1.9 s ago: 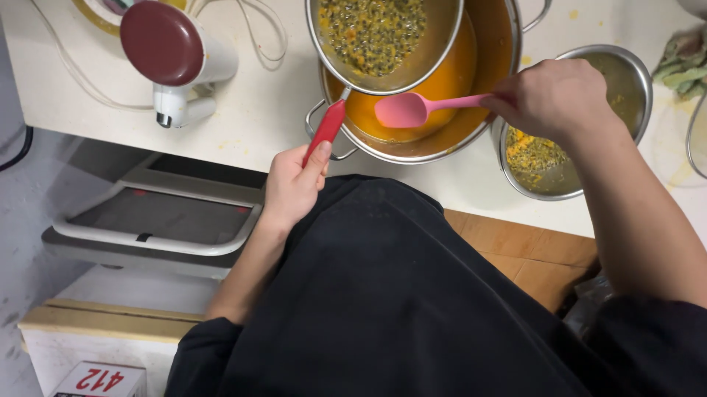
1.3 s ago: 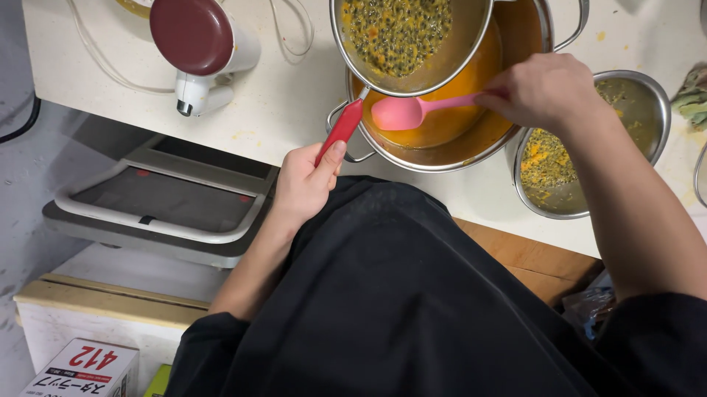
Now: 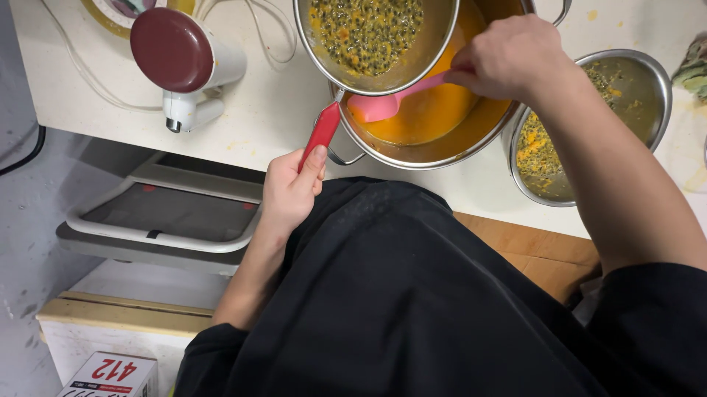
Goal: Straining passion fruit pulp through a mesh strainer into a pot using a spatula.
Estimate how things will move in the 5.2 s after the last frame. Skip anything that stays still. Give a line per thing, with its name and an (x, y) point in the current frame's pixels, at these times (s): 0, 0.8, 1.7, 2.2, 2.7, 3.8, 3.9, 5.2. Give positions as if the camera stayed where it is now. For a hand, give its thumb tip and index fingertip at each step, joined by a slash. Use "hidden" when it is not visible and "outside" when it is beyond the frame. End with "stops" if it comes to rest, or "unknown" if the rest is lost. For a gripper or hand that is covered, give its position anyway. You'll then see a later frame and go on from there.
mesh strainer with red handle: (376, 24) (376, 25) (377, 18) (394, 21) (445, 50) (448, 1) outside outside
pink silicone spatula: (407, 93) (424, 104) (438, 112) (534, 48) (492, 61) (476, 30) (480, 27) (493, 6)
left hand: (319, 147)/(318, 178) (322, 146)/(320, 179) (320, 146)/(321, 177) (331, 157)/(330, 186) (369, 163)/(360, 191) (401, 142)/(391, 122) (400, 140)/(390, 119) (393, 89)/(381, 58)
right hand: (449, 82)/(463, 75) (481, 89)/(486, 77) (491, 103)/(502, 91) (588, 96)/(589, 80) (544, 103)/(553, 91) (516, 51)/(522, 37) (521, 51)/(526, 38) (536, 28)/(544, 15)

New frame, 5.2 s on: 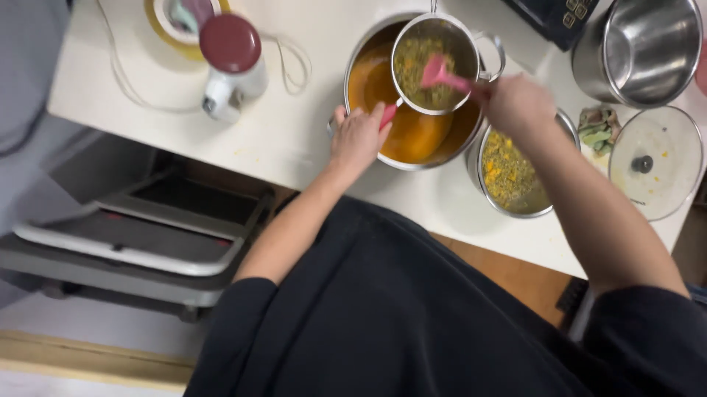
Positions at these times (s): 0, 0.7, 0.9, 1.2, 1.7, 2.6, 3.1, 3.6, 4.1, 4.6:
mesh strainer with red handle: (435, 64) (455, 35) (458, 38) (456, 33) (454, 23) (457, 14) outside (440, 24) (431, 21) (424, 27)
pink silicone spatula: (453, 81) (471, 40) (473, 32) (471, 26) (469, 25) (468, 27) (466, 22) (480, 34) (474, 37) (473, 46)
left hand: (389, 125)/(381, 105) (385, 78)/(374, 58) (388, 70)/(377, 55) (388, 70)/(376, 50) (388, 68)/(377, 53) (388, 75)/(378, 50) (384, 68)/(373, 55) (364, 78)/(361, 58) (368, 86)/(361, 64) (377, 101)/(368, 79)
right hand: (480, 93)/(482, 89) (509, 56)/(512, 45) (503, 43)/(507, 36) (500, 37)/(511, 33) (506, 38)/(503, 30) (502, 40)/(503, 32) (501, 43)/(505, 33) (514, 64)/(513, 64) (515, 76)/(503, 63) (504, 85)/(498, 67)

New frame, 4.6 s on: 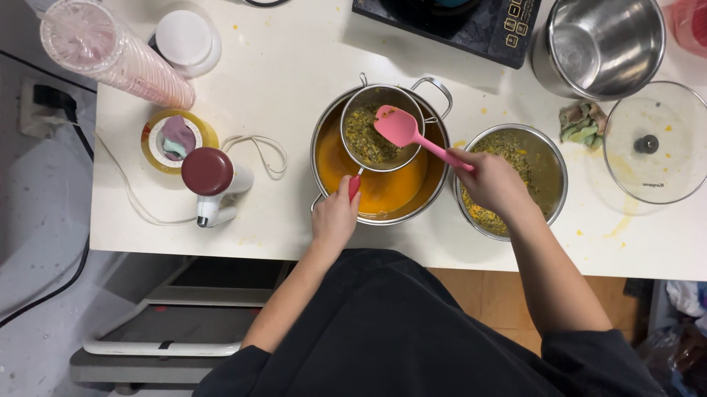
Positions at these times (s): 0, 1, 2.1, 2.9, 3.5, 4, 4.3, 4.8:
mesh strainer with red handle: (382, 128) (383, 122) (397, 135) (383, 138) stops
pink silicone spatula: (423, 142) (439, 140) (464, 77) (448, 162) (404, 144) (406, 144) (388, 140) (386, 142)
two-handled steel pot of orange juice: (380, 156) (380, 156) (386, 162) (372, 169) stops
left hand: (359, 194)/(348, 177) (404, 194)/(390, 180) (378, 205)/(368, 187) (362, 208)/(352, 190) stops
right hand: (456, 169)/(449, 153) (473, 175)/(468, 153) (466, 124)/(460, 117) (487, 183)/(480, 168) (434, 158)/(428, 152) (426, 150)/(447, 160) (418, 148)/(415, 147) (410, 146)/(426, 159)

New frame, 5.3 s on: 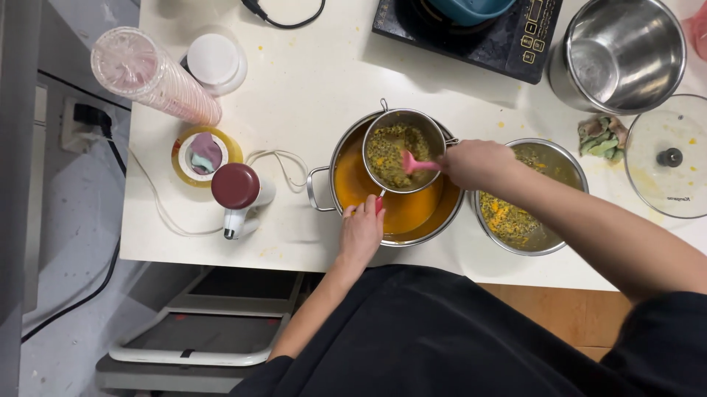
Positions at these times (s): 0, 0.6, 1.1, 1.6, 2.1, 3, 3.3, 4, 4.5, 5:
pink silicone spatula: (422, 165) (412, 160) (424, 173) (433, 170) (416, 146) (411, 154) (431, 139) (422, 170) (418, 185) (423, 160)
right hand: (442, 170)/(442, 169) (437, 168)/(438, 169) (446, 181)/(451, 186) (447, 177)/(461, 181) (452, 165)/(448, 154) (451, 167)/(434, 153) (476, 159)/(459, 141) (445, 193)/(437, 200) (443, 223)/(441, 189) (455, 170)/(460, 170)

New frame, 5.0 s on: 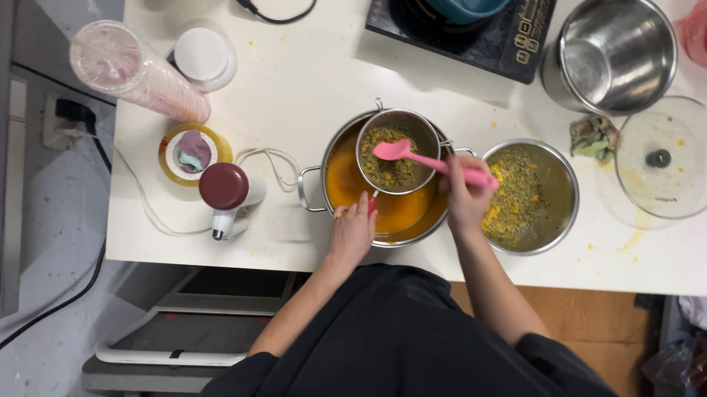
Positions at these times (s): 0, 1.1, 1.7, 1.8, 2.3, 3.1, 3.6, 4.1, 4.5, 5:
pink silicone spatula: (418, 158) (416, 152) (428, 160) (433, 166) (435, 162) (456, 170) (459, 178) (449, 171) (428, 187) (421, 163)
left hand: (375, 213)/(365, 192) (377, 212)/(368, 192) (378, 213)/(367, 190) (377, 216)/(368, 189) (391, 225)/(394, 206) (415, 225)/(389, 203) (415, 236)/(394, 206) (387, 221)/(382, 206) (372, 215)/(371, 187) (373, 216)/(370, 188)
right hand: (449, 168)/(455, 168) (429, 179)/(430, 173) (437, 199)/(436, 191) (447, 201)/(447, 193) (449, 192)/(448, 186) (507, 208)/(500, 207) (517, 200)/(506, 198) (472, 189)/(467, 188) (444, 207)/(444, 203) (432, 197)/(430, 188)

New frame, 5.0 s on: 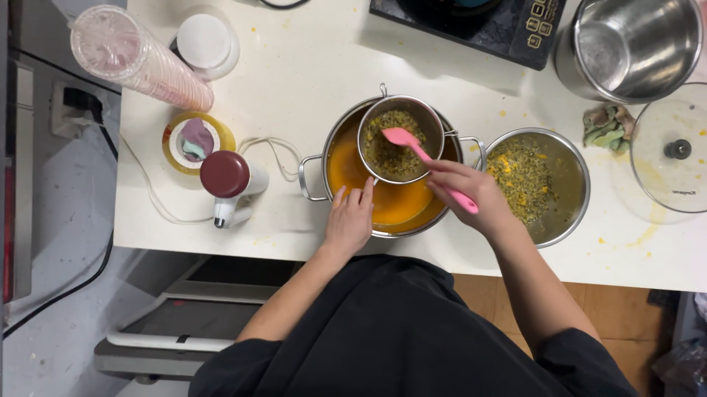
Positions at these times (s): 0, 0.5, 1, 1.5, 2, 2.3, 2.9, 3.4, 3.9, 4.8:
pink silicone spatula: (421, 153) (426, 167) (417, 184) (404, 163) (416, 175) (411, 162) (421, 163) (419, 167) (425, 148) (423, 156)
right hand: (431, 188)/(429, 179) (435, 206)/(432, 197) (426, 208)/(427, 204) (410, 194)/(411, 192) (422, 199)/(426, 199) (412, 180)/(423, 193) (433, 169)/(437, 187) (422, 181)/(436, 194) (435, 153)/(431, 172) (435, 162)/(436, 180)

